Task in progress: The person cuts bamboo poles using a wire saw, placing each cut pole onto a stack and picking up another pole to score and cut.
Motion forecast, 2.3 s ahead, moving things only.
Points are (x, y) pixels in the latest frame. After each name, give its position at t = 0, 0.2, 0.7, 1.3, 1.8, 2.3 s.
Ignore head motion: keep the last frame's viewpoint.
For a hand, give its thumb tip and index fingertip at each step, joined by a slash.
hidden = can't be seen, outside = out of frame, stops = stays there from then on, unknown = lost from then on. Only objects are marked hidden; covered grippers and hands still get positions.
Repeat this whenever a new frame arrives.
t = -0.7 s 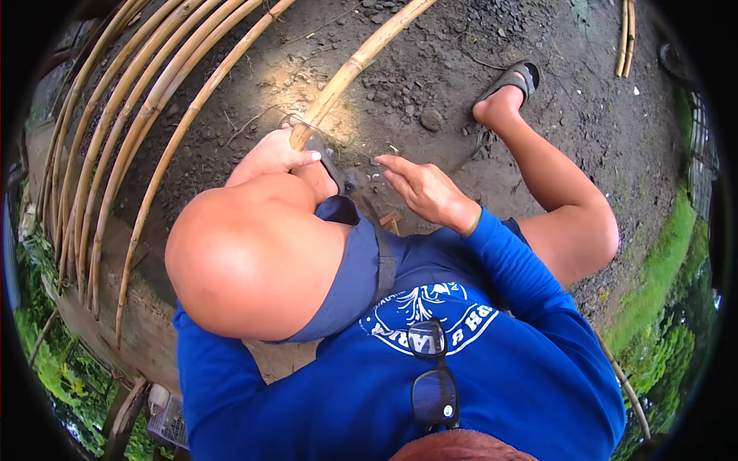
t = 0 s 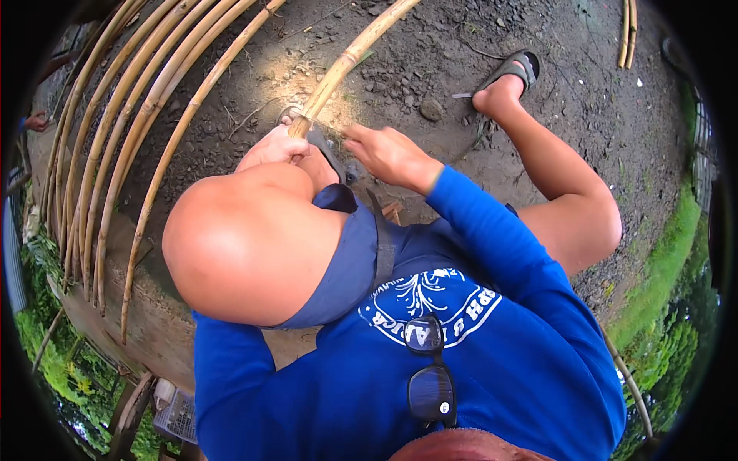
thin wire saw: (319, 124) (328, 124) (314, 114) (342, 128) (322, 119) (316, 115)
right hand: (354, 145)/(352, 135) (361, 146)/(359, 136) (345, 136)/(345, 127) (384, 159)/(386, 156) (358, 147)/(360, 141) (341, 140)/(346, 135)

